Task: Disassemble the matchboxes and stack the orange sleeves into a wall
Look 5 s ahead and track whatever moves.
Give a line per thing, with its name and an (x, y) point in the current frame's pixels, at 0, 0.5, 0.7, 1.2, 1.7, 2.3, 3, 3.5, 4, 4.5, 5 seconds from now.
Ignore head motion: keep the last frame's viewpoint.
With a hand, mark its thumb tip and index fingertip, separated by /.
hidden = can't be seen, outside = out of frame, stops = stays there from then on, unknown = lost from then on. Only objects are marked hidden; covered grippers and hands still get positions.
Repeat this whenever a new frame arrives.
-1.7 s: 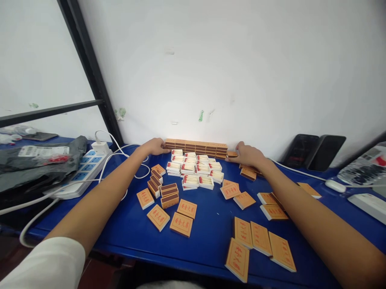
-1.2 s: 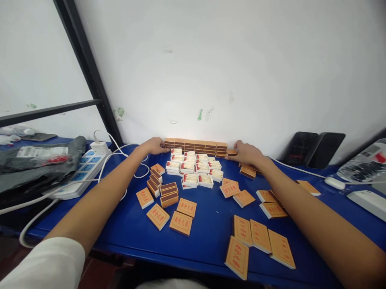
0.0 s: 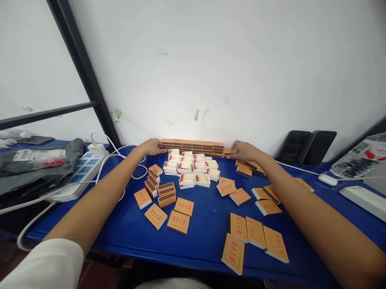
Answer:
orange matchbox sleeve: (253, 165) (252, 163) (248, 159) (243, 167) (233, 146) stops
orange matchbox sleeve: (244, 170) (244, 170) (244, 170) (243, 172) (233, 150) stops
right hand: (227, 157)/(232, 150) (251, 168)/(254, 161) (250, 167)/(252, 162) (247, 180)/(248, 171) (234, 153)/(232, 147) (226, 149)/(235, 141) (229, 149)/(236, 145) (229, 150)/(234, 145) (229, 156)/(236, 157) (228, 154)/(236, 157) (227, 153)/(236, 155)

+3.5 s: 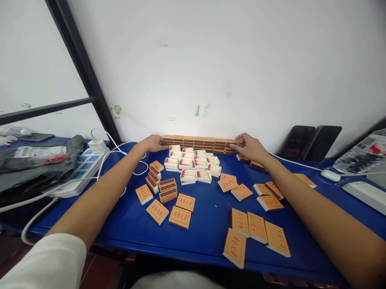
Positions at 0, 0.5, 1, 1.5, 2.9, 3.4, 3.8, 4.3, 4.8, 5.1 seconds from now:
orange matchbox sleeve: (242, 158) hidden hidden hidden hidden hidden hidden hidden (245, 161) (258, 158)
right hand: (230, 146)/(235, 141) (230, 152)/(238, 153) (229, 150)/(237, 153) (228, 149)/(237, 151) (228, 147)/(237, 150) (228, 154)/(238, 155) (223, 153)/(236, 154) (224, 153)/(237, 157) (243, 166)/(244, 160) (257, 163)/(257, 159)

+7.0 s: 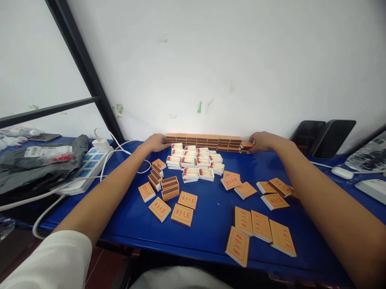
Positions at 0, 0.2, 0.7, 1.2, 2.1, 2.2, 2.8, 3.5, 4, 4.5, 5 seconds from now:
orange matchbox with red lettering: (280, 186) (280, 186) (280, 186) (280, 186) (280, 186) (280, 186) (280, 186) (262, 167) (261, 169) (261, 171) (261, 173)
orange matchbox sleeve: (231, 181) (231, 181) (231, 181) (231, 181) (231, 181) (231, 181) (231, 181) (231, 181) (230, 181) (233, 173) (255, 134)
orange matchbox sleeve: (230, 173) (230, 173) (230, 173) (230, 173) (230, 173) (230, 173) (230, 173) (230, 173) (230, 173) (233, 177) (254, 138)
right hand: (247, 153)/(249, 147) (245, 153)/(251, 150) (243, 152)/(254, 151) (240, 152)/(252, 153) (241, 149)/(253, 152) (240, 149)/(252, 152) (262, 155)/(269, 156) (264, 174)/(267, 170) (239, 185)/(232, 179) (233, 182)/(239, 177) (255, 143)/(258, 139)

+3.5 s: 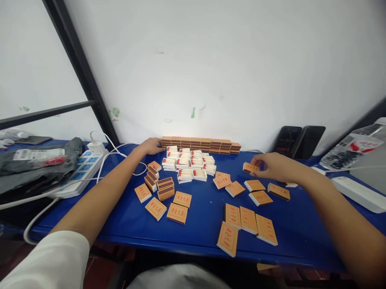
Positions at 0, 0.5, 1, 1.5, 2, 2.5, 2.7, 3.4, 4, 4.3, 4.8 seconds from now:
orange matchbox sleeve: (222, 181) (222, 182) (225, 174) (244, 138) (241, 140) (240, 139) (238, 139) (237, 139) (235, 136) (239, 135) (239, 135)
orange matchbox sleeve: (221, 174) (221, 174) (225, 178) (244, 142) (241, 143) (239, 143) (238, 143) stops
right hand: (252, 174)/(255, 171) (230, 184)/(223, 180) (225, 182)/(230, 178) (244, 146)/(247, 142) (240, 145)/(240, 142) (234, 146)/(239, 142) (233, 145)/(238, 142) (232, 145)/(236, 142) (232, 140)/(238, 137) (235, 140)/(241, 139) (232, 139)/(238, 144)

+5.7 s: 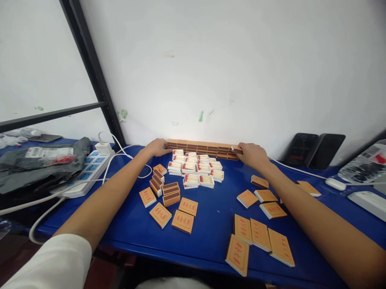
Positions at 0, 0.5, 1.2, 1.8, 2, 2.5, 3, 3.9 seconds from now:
orange matchbox sleeve: (236, 148) (236, 147) (214, 141) (175, 135) (173, 139) stops
orange matchbox sleeve: (247, 198) (247, 198) (247, 198) (247, 198) (247, 198) (247, 198) (247, 198) (191, 138)
left hand: (172, 151)/(167, 151) (174, 145)/(166, 151) (183, 137)/(176, 133) (175, 139)/(172, 136) (171, 143)/(168, 142) (172, 142)/(166, 143) (185, 149)/(177, 151) (169, 143)/(167, 137)
right hand: (234, 150)/(239, 152) (232, 148)/(239, 152) (211, 144)/(217, 146) (218, 146)/(221, 143) (235, 152)/(237, 155) (245, 151)/(248, 155) (248, 194)/(242, 184) (192, 142)/(194, 138)

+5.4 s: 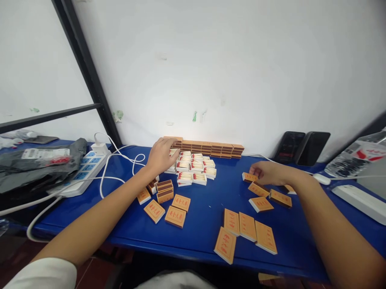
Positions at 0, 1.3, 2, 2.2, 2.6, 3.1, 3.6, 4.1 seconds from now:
orange matchbox with red lettering: (250, 177) (204, 166) (221, 157) (233, 157) (235, 168) hidden hidden hidden
orange matchbox with red lettering: (259, 190) (259, 190) (259, 190) (259, 190) (259, 189) (214, 175) (210, 183) (209, 169)
white tray of matches: hidden (195, 167) (199, 166) (211, 186) (210, 199) stops
left hand: (178, 150)/(179, 142) (203, 173)/(201, 164) (207, 175)/(202, 162) (213, 196)/(211, 181) (215, 211)/(213, 194) (212, 185)/(207, 165) (211, 191)/(215, 174) (205, 176)/(207, 163)
right hand: (254, 185)/(251, 180) (208, 171)/(212, 167) (225, 155)/(230, 163) (235, 156)/(241, 161) (254, 191)/(260, 186) (214, 168)/(217, 168) (209, 179)/(208, 169) (212, 172)/(215, 167)

